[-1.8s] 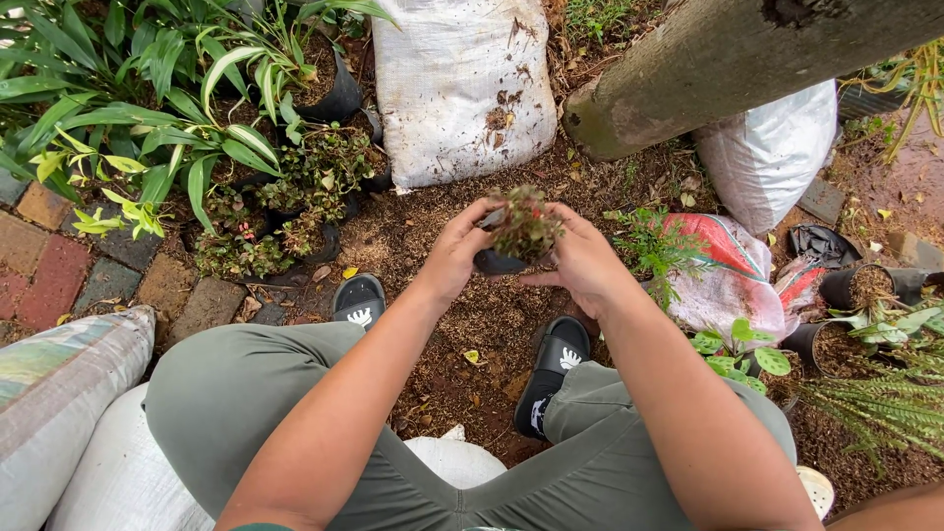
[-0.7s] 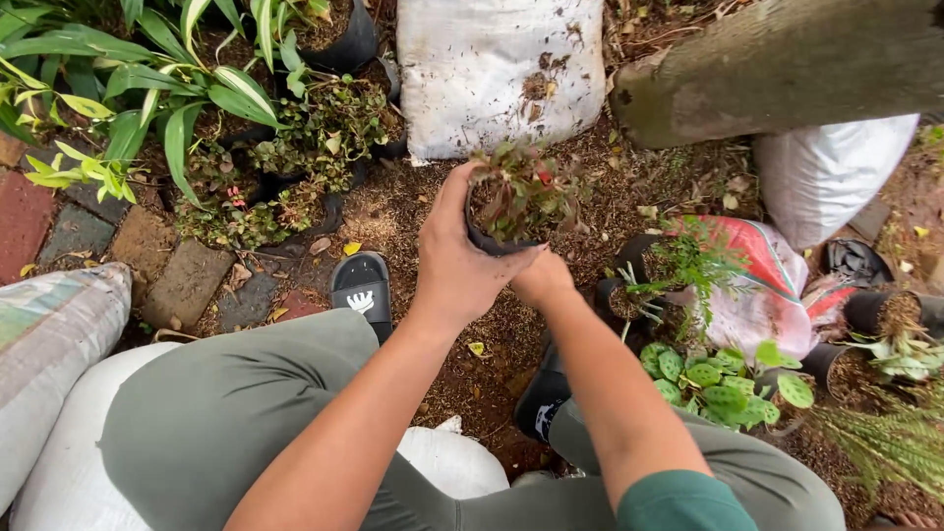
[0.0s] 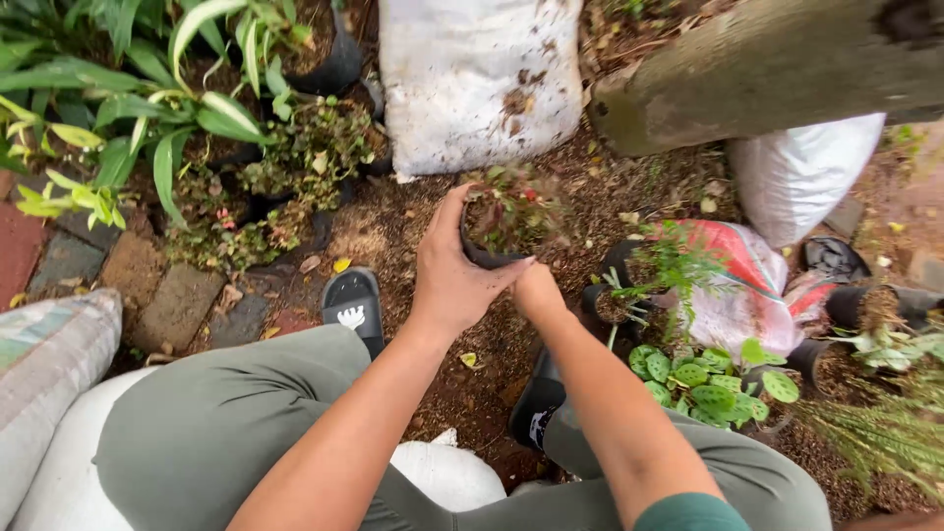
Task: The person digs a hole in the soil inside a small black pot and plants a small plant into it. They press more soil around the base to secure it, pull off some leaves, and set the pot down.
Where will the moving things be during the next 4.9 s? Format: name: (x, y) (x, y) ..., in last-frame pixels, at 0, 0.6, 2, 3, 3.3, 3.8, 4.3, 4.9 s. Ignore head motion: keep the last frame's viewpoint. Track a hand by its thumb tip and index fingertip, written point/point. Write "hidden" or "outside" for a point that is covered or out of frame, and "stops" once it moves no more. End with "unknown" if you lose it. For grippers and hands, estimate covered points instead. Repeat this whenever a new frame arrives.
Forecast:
small black pot with red-green plant: (504, 223) (527, 239) (531, 237) (524, 234) (523, 233) (525, 232) (575, 248) (569, 259)
left hand: (527, 259)/(481, 187) (552, 289)/(525, 211) (551, 283)/(519, 210) (553, 278)/(511, 204) (555, 277)/(512, 205) (561, 277)/(511, 201) (563, 295)/(552, 205) (573, 315)/(559, 201)
right hand: (511, 281)/(507, 269) (625, 250)/(627, 218) (611, 264)/(596, 210) (585, 274)/(598, 240) (566, 295)/(559, 268) (562, 291)/(593, 224) (552, 282)/(597, 205) (553, 296)/(579, 219)

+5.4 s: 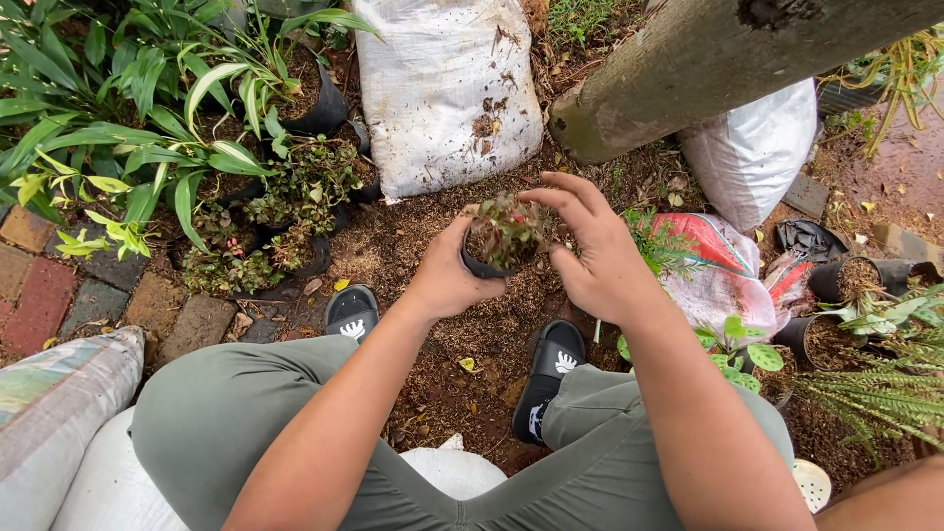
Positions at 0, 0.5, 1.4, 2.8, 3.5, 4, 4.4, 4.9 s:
small black pot with red-green plant: (500, 240) (499, 245) (505, 248) (465, 205) (448, 202) (425, 202) (425, 205) (406, 204)
left hand: (505, 286)/(497, 222) (506, 291)/(507, 224) (509, 290)/(506, 218) (509, 250)/(475, 193) (486, 223)/(448, 188) (460, 223)/(415, 189) (465, 224)/(429, 195) (452, 218)/(411, 192)
right hand: (560, 251)/(529, 195) (541, 242)/(542, 217) (573, 238)/(545, 220) (553, 220)/(560, 203) (461, 263)/(454, 244) (453, 265)/(449, 248) (467, 271)/(464, 263) (473, 252)/(475, 215)

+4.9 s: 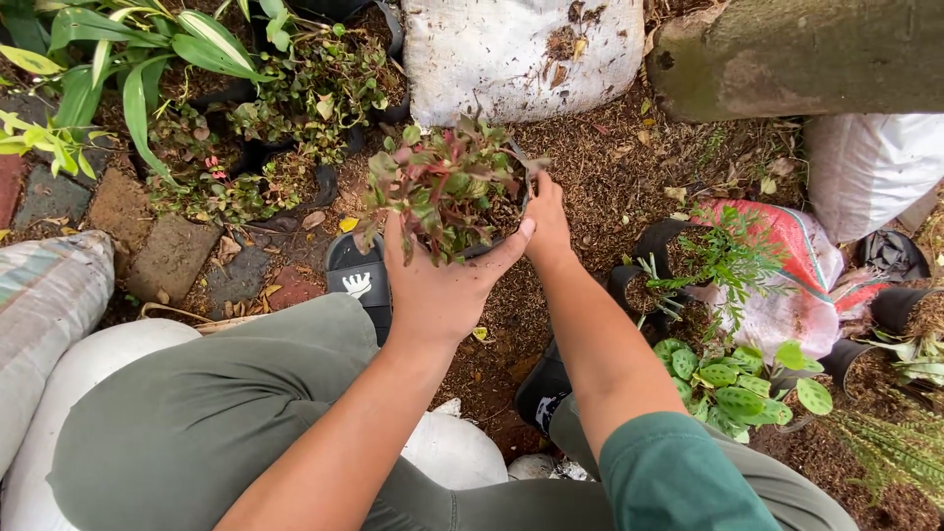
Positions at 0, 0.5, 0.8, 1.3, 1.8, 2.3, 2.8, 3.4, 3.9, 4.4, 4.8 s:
small black pot with red-green plant: (454, 195) (487, 202) (511, 197) (546, 219) (539, 222) (553, 244) (558, 250) (563, 242) (574, 244) (565, 239) (617, 252)
left hand: (522, 233)/(464, 174) (541, 244)/(484, 179) (553, 251)/(504, 178) (588, 285)/(546, 206) (573, 290)/(515, 204) (568, 303)/(521, 213) (577, 302)/(512, 198) (576, 301)/(516, 204) (578, 303)/(528, 206) (585, 293)/(526, 199) (581, 335)/(565, 216)
right hand: (512, 220)/(524, 173) (532, 208)/(534, 199) (576, 197)/(582, 162) (609, 277)/(607, 240) (632, 306)/(633, 266) (579, 315)/(589, 268) (580, 324)/(597, 279) (599, 350)/(595, 310) (605, 344)/(608, 320) (588, 323)/(642, 242) (574, 311)/(646, 244)

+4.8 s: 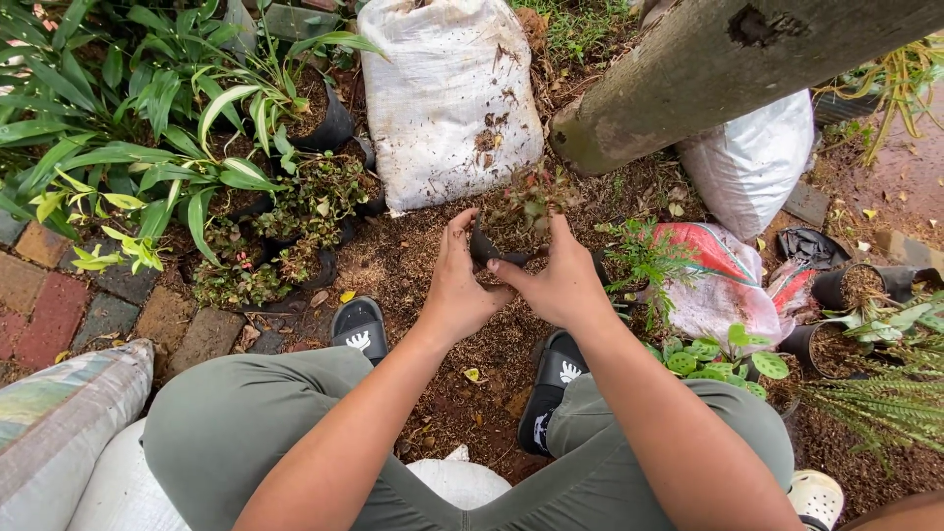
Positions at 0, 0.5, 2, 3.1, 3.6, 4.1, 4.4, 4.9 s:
small black pot with red-green plant: (515, 224) (514, 233) (499, 233) (499, 239) (500, 240) (507, 239) (512, 238) (517, 227)
left hand: (510, 287)/(476, 208) (513, 289)/(479, 199) (515, 278)/(479, 221) (513, 286)/(480, 226) (512, 281)/(478, 224) (515, 283)/(477, 217) (520, 290)/(486, 218) (517, 270)/(496, 209)
right hand: (496, 267)/(536, 219) (507, 272)/(528, 216) (520, 259)/(511, 238) (499, 270)/(501, 204) (501, 271)/(503, 250) (496, 262)/(535, 211) (488, 266)/(509, 221) (526, 247)/(526, 213)

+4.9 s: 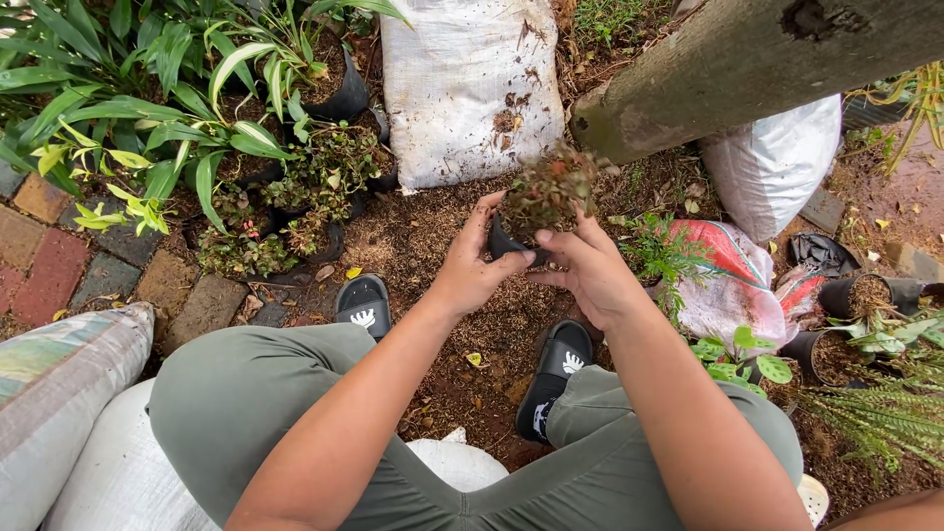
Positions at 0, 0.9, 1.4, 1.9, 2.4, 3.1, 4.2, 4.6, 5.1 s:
left hand: (531, 258)/(514, 195) (490, 217)/(501, 201) (493, 223)/(504, 208) (496, 231)/(500, 204) (504, 237)/(504, 204) (524, 255)/(513, 209) (513, 235)/(509, 211) (498, 239)/(506, 205) (495, 249)/(503, 199)
right hand: (543, 235)/(544, 200) (564, 215)/(537, 200) (560, 216)/(532, 202) (562, 210)/(537, 200) (546, 229)/(537, 201) (553, 226)/(543, 199) (529, 246)/(537, 209) (540, 236)/(543, 207) (546, 232)/(548, 203)

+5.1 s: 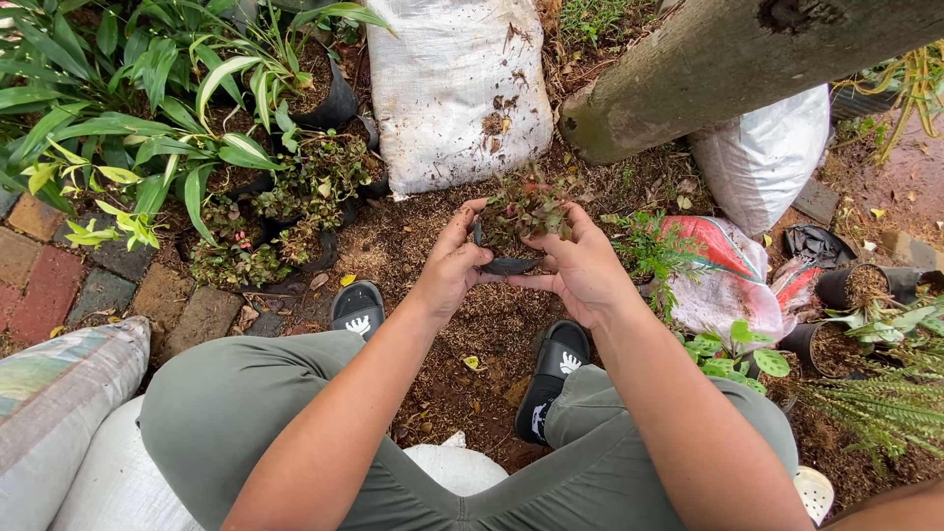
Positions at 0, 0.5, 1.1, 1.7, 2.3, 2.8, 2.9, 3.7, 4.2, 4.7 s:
small black pot with red-green plant: (518, 229) (513, 232) (517, 226) (510, 227) (501, 223) (492, 222) (489, 224) (499, 236) stops
left hand: (485, 253)/(492, 203) (494, 235)/(495, 208) (493, 235)/(493, 206) (505, 249)/(495, 201) (498, 236)/(490, 203) (486, 236)/(475, 194) (487, 233)/(472, 192) (504, 249)/(481, 212) (523, 260)/(505, 223) (506, 258)/(495, 217)
right hand: (534, 235)/(536, 205) (527, 240)/(532, 205) (515, 244)/(530, 201) (534, 233)/(533, 200) (523, 237)/(533, 200) (518, 239)/(518, 215) (519, 239)/(518, 217) (533, 237)/(528, 227) (526, 235)/(530, 234) (529, 235)/(527, 224)

